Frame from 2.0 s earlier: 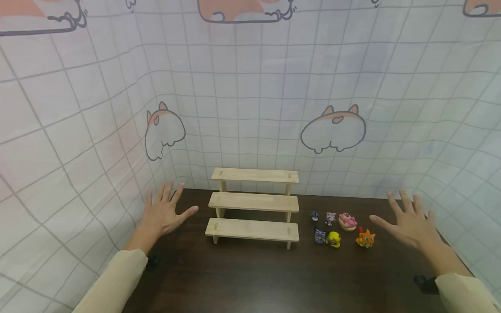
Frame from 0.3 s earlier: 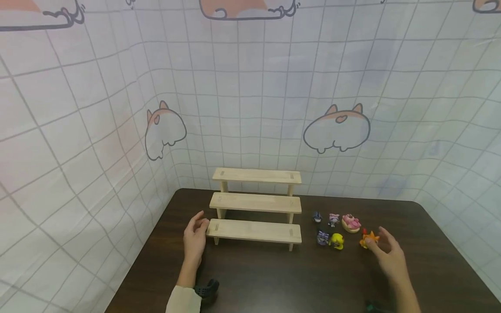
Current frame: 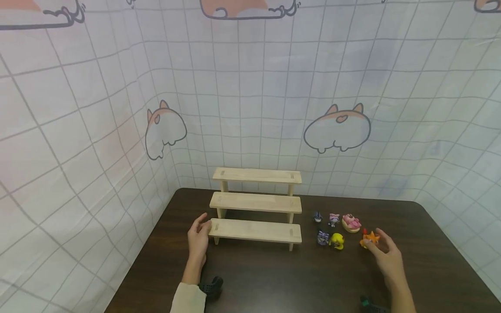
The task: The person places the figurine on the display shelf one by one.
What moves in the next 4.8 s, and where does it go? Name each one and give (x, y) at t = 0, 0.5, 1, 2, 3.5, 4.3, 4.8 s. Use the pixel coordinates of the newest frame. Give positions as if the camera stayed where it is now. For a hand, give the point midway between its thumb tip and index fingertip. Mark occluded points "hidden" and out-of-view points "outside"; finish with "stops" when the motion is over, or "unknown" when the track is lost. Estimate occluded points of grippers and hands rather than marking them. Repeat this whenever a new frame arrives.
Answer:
orange and yellow figurine: (369, 239) (370, 239) (369, 238) (370, 239) (343, 219) (299, 214) (274, 205)
right hand: (366, 230) (365, 230) (363, 232) (365, 233) (341, 215) (298, 211) (274, 202)

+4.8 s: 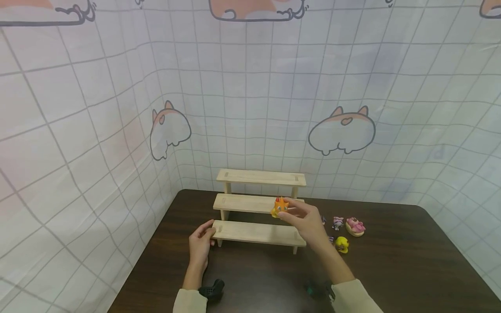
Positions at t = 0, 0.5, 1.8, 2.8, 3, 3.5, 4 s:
orange and yellow figurine: (280, 207) (261, 202) (237, 196) stops
right hand: (279, 204) (260, 199) (235, 193) (232, 192) (232, 192) (232, 192) (247, 195)

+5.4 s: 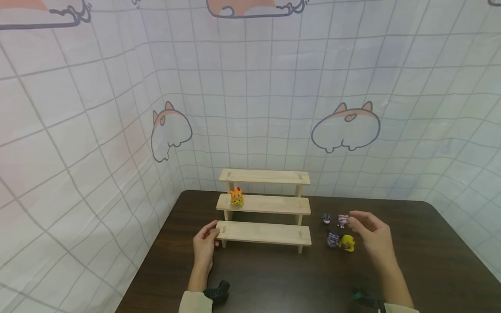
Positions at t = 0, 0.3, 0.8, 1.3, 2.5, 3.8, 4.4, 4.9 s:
round yellow figurine: (348, 243) (348, 243) (348, 243) (348, 243) (349, 241) (354, 229) (352, 222) (334, 222)
right hand: (344, 214) (351, 218) (349, 228) (344, 233) (343, 236) (349, 222) (347, 216) (330, 216)

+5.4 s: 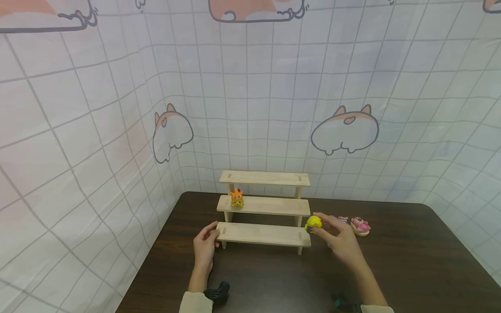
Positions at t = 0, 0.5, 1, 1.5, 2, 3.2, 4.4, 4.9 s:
round yellow figurine: (314, 223) (294, 219) (281, 206) (271, 201) (266, 199) stops
right hand: (311, 218) (292, 215) (278, 201) (268, 196) (264, 194) (263, 194) (292, 207) (327, 214)

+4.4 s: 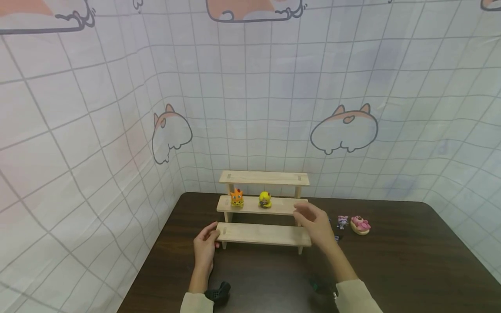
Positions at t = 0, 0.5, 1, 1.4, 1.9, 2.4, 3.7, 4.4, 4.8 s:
purple figurine with black ears: (337, 238) (337, 238) (337, 238) (337, 238) (337, 238) (333, 239) (333, 234) (328, 226) (318, 225)
right hand: (292, 206) (327, 213) (339, 219) (335, 226) (329, 233) (327, 233) (327, 227) (323, 220) (313, 217)

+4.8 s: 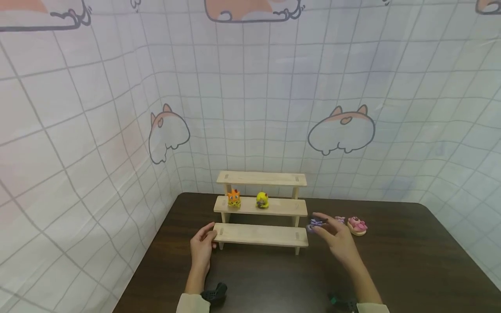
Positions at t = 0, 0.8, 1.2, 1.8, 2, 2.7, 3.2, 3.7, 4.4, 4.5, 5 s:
purple figurine with black ears: (315, 225) (300, 217) (295, 207) (290, 202) stops
right hand: (311, 218) (297, 212) (290, 202) (286, 198) (285, 197) (284, 195) (285, 195) (285, 195) (298, 199) (304, 203) (342, 216)

